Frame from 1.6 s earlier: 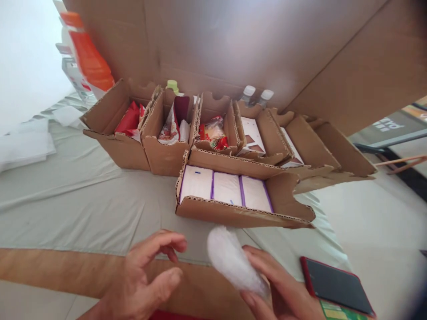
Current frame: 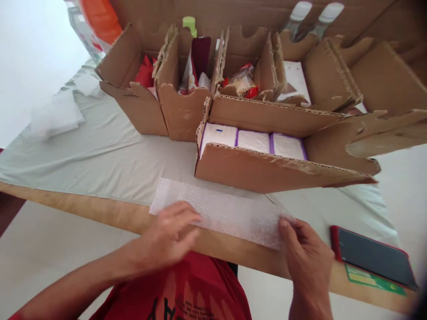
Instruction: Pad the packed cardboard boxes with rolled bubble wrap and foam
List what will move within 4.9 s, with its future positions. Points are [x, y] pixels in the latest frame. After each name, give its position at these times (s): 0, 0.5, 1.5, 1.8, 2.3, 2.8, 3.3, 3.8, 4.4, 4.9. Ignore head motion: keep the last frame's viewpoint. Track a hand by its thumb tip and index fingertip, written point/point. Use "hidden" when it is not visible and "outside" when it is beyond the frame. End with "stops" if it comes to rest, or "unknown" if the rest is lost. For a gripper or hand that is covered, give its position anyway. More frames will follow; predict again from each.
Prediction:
long bubble wrap sheet: [217, 212] [192, 207] [191, 205] [189, 203] [188, 199] [192, 204] [195, 210] [218, 223] [281, 132] [259, 147]
left hand: [190, 222]/[199, 218] [189, 204]/[193, 195] [197, 220]/[205, 202] [195, 219]/[204, 202] [195, 228]/[203, 204] [169, 190]/[169, 175] [168, 195]/[169, 187] [154, 203]/[175, 196] [235, 101]/[241, 115] unknown
right hand: [283, 221]/[282, 220] [219, 224]/[213, 210] [230, 208]/[231, 206] [223, 204]/[229, 208] [208, 211]/[210, 192] [219, 201]/[225, 205] [223, 218]/[233, 202] [289, 237]/[298, 212] [342, 126]/[316, 118] [319, 143]/[315, 136]

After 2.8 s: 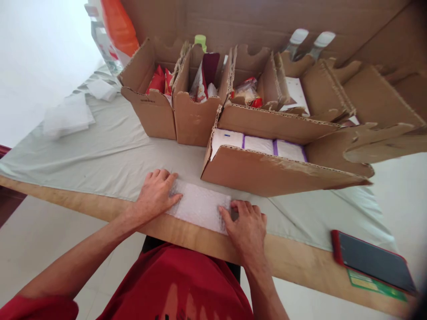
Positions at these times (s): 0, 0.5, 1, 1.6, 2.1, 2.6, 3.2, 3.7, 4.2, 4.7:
long bubble wrap sheet: [198, 205] [201, 211] [233, 217] [287, 139] [265, 152] [302, 136] [245, 175] [250, 181] [58, 133] [74, 113]
cardboard box of tissue packs: [275, 153] [275, 153] [275, 153] [275, 153] [275, 153] [275, 153] [239, 181] [259, 189] [79, 148] [96, 130]
left hand: [176, 191]/[175, 176] [175, 196]/[175, 188] [173, 199]/[194, 192] [247, 109]/[251, 122] unknown
right hand: [224, 203]/[229, 207] [229, 219]/[239, 203] [296, 233]/[307, 208] [340, 135]/[316, 127] [319, 150]/[315, 143] outside/[402, 150] [282, 210]/[293, 184] [256, 215]/[269, 188] [119, 140]/[125, 114] [124, 154]/[121, 126]

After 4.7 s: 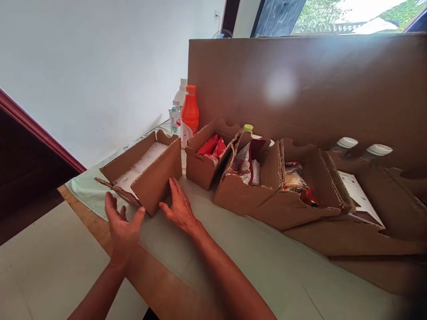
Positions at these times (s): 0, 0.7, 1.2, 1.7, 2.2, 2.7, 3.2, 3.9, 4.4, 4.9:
long bubble wrap sheet: [141, 166] [166, 147] [172, 145] [177, 142] stops
cardboard box of tissue packs: [145, 173] [168, 156] [168, 154] stops
cardboard box of red snack bags: [210, 155] [206, 155] [207, 158] [203, 159] stops
bubble wrap strip: hidden hidden hidden hidden hidden hidden outside hidden [307, 316] outside
left hand: [145, 205]/[112, 189] [168, 176]/[138, 157] unknown
right hand: [161, 205]/[167, 179] [196, 162]/[190, 167] [196, 174]/[192, 169] [193, 216]/[192, 189] unknown

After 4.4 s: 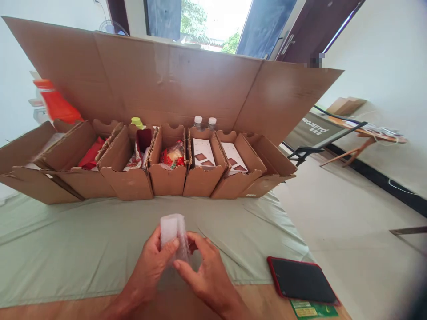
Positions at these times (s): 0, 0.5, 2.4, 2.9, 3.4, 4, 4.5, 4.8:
bubble wrap strip: [173, 236] [163, 257] [122, 239] stops
small bubble wrap roll: hidden hidden [157, 208] [114, 221] [115, 220] [103, 220] [111, 216] [110, 217]
folded bubble wrap piece: hidden hidden hidden hidden hidden [149, 220] [139, 212] [139, 212]
small bubble wrap roll: [146, 157] [146, 157] [146, 157] [146, 157] [146, 157] [146, 157] [145, 154] [136, 140]
left hand: [182, 235]/[182, 226] [156, 234]/[155, 220] [71, 234]/[59, 216] [113, 235]/[120, 225] [114, 237]/[122, 226] [110, 244]/[101, 219] [121, 242]/[129, 231] [123, 244]/[128, 229]
right hand: [179, 262]/[178, 244] [175, 255]/[175, 264] [163, 261]/[155, 238] [195, 157]/[196, 161] [190, 170]/[197, 171] [123, 279]/[111, 278] [148, 149]/[143, 148] [144, 135]/[150, 137]

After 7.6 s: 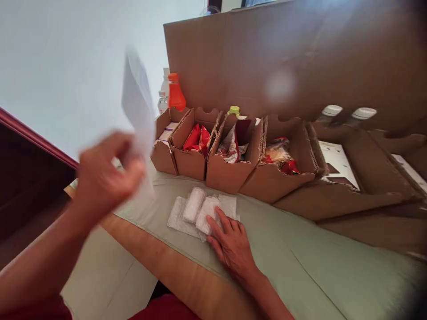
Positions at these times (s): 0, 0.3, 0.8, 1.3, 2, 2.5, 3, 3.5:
long bubble wrap sheet: [139, 129] [192, 210] [171, 199] [125, 151] [124, 152] hidden hidden hidden
loose bubble wrap roll: [207, 214] [140, 155] stops
left hand: [145, 153]/[146, 153] [188, 221]/[180, 195] [164, 217]/[155, 195] [126, 160]/[117, 147] [138, 167]/[133, 156] [177, 224]/[177, 198] [221, 257]/[231, 240] [219, 257]/[225, 242]
right hand: [211, 232]/[206, 216] [228, 238]/[228, 216] [166, 213]/[176, 196] [152, 194]/[155, 187] [169, 209]/[166, 199] [174, 259]/[174, 244] outside unknown

